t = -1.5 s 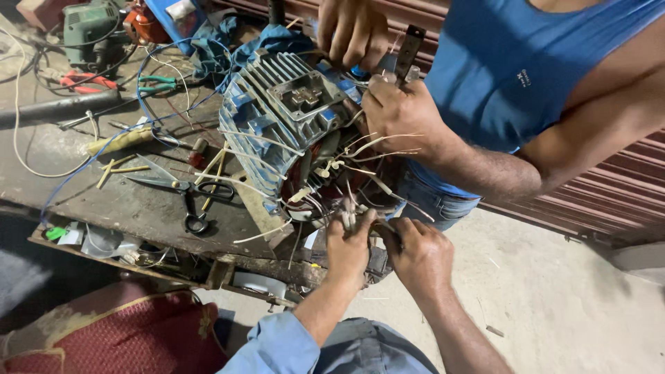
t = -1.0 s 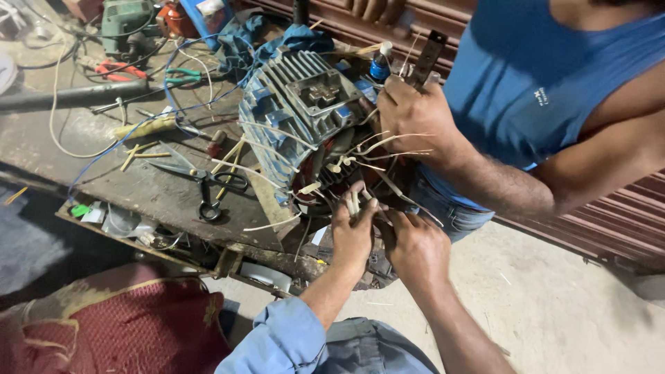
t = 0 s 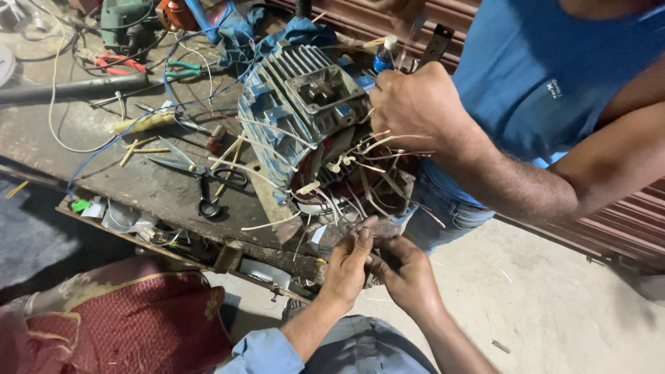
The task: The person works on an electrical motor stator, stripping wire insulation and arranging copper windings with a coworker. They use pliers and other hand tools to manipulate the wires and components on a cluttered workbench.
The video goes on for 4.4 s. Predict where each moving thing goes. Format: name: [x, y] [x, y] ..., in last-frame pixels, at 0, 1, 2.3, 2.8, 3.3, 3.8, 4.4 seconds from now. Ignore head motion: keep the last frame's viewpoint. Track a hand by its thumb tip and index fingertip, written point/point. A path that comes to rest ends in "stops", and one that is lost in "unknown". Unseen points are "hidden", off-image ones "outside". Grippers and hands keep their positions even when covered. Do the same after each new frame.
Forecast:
bunch of short cream insulation sleeves: hidden [364, 241] [353, 225] [358, 228] [357, 224] [361, 224] [358, 228]
left hand: [366, 231]/[378, 221] [381, 234]/[379, 240] [369, 231]/[368, 229] [374, 240]/[379, 223] [379, 233]/[378, 234] [384, 236]/[383, 232] [382, 234]/[385, 232]
right hand: [368, 259]/[370, 245] [387, 259]/[391, 254] [427, 217]/[426, 204] [410, 267]/[413, 251] [407, 275]/[412, 260] [407, 272]/[408, 258] [404, 274]/[406, 259]

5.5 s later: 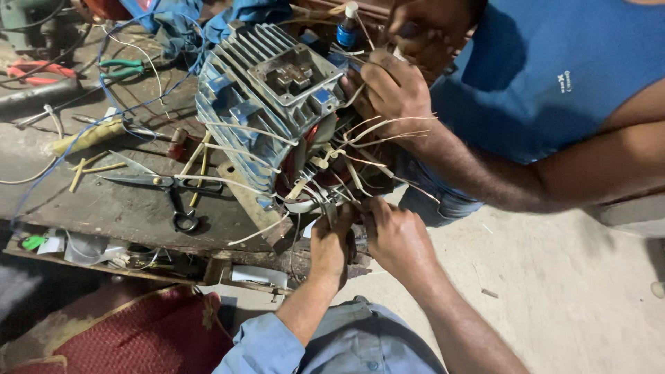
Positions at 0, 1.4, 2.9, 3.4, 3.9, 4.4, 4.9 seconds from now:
bunch of short cream insulation sleeves: [331, 214] [338, 200] [150, 268] [122, 179] [121, 170] [110, 175] [110, 175]
left hand: [348, 212]/[357, 216] [333, 206]/[333, 175] [178, 243]/[173, 246] [132, 194]/[118, 175] [134, 188]/[102, 155] [132, 216]/[116, 201] [179, 276]/[145, 269]
right hand: [368, 218]/[370, 208] [408, 196]/[412, 191] [440, 207]/[444, 201] [411, 236]/[415, 230] [352, 239]/[358, 214] [326, 235]/[326, 207] [349, 184]/[345, 155]

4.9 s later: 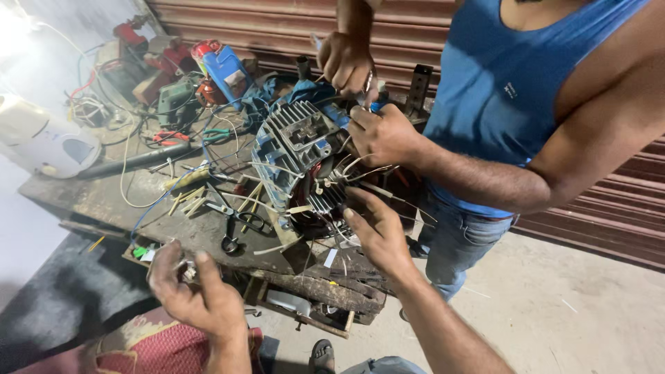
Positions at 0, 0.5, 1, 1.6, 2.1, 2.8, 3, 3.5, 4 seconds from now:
white motor lead wires with copper ends: hidden [331, 192] [349, 198] [348, 205] [349, 212] [340, 206] stops
single cream insulation sleeve: [189, 272] [302, 209] hidden hidden hidden hidden hidden hidden hidden
left hand: [203, 255]/[184, 246] [295, 223]/[299, 202] [331, 223]/[333, 218] [346, 217]/[348, 214] [351, 228]/[356, 225] [353, 222]/[355, 228] [349, 221]/[353, 226] stops
right hand: [347, 213]/[349, 191] [343, 186]/[345, 173] [364, 214]/[367, 207] [358, 231]/[362, 227] [350, 234]/[351, 237] [346, 232]/[345, 239] [348, 230]/[348, 231] [350, 236]/[342, 230] [344, 237]/[338, 230]

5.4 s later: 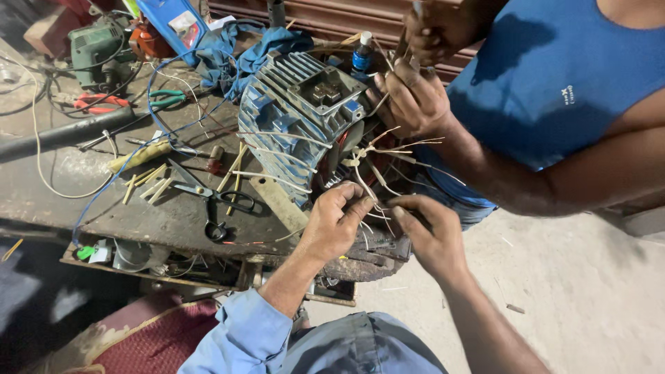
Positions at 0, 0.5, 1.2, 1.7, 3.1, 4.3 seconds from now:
right hand: [397, 211]/[393, 202] [391, 221]/[395, 213] [395, 215]/[403, 217] [400, 225]/[395, 220] [419, 229]/[409, 210] [405, 220]/[412, 222]

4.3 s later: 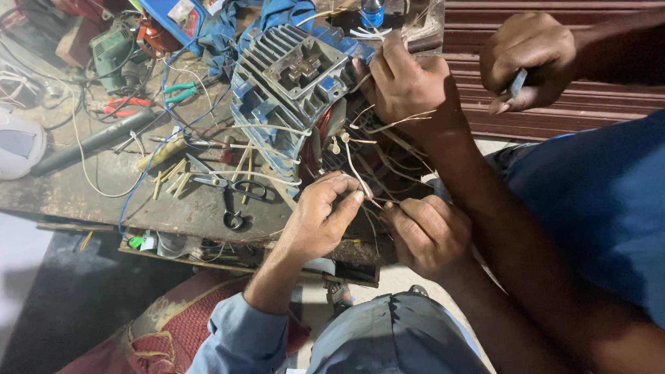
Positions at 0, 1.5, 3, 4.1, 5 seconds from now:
white motor lead wires with copper ends: [359, 180] [353, 178] [335, 171] [346, 165] [348, 174]
left hand: [361, 197]/[365, 196] [367, 200]/[361, 187] [347, 194]/[336, 186] [349, 185]/[341, 171] [371, 186]/[377, 187]
right hand: [387, 209]/[393, 211] [376, 220]/[381, 215] [377, 225]/[382, 209] [414, 196]/[413, 180] [415, 204]/[412, 146]

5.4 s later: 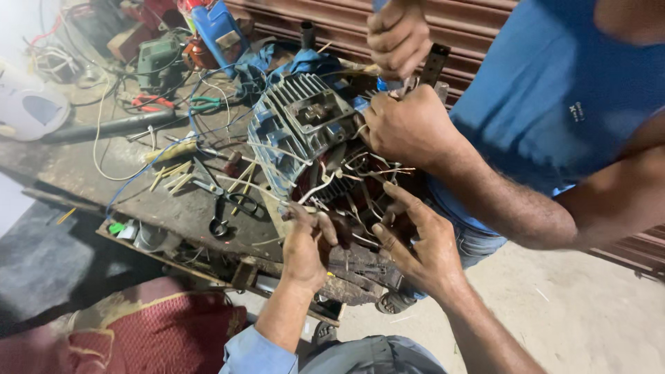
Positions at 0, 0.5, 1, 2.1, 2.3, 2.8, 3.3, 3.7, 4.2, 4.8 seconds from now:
white motor lead wires with copper ends: [313, 191] [312, 189] [323, 182] hidden hidden hidden hidden hidden hidden hidden
single cream insulation sleeve: [286, 211] [300, 204] hidden hidden hidden hidden hidden hidden hidden hidden
motor lead wire with cream sleeve: hidden hidden hidden [342, 194] [341, 195] [340, 195] [334, 196] [328, 196] [337, 198] [343, 187]
left hand: [292, 209]/[329, 232] [276, 200]/[318, 236] [299, 168]/[351, 200] [332, 238]/[321, 233] [367, 253]/[365, 235] [341, 229]/[340, 216] [331, 220]/[354, 224] [328, 213]/[340, 222] [349, 216]/[358, 226] [360, 194]/[371, 189]
right hand: [378, 231]/[388, 187] [380, 217]/[391, 190] [391, 192]/[404, 161] [402, 226]/[415, 198] [382, 229]/[386, 207] [370, 239]/[369, 225] [361, 252]/[359, 240] [371, 220]/[368, 194] [382, 206]/[382, 197] [425, 192]/[416, 191]

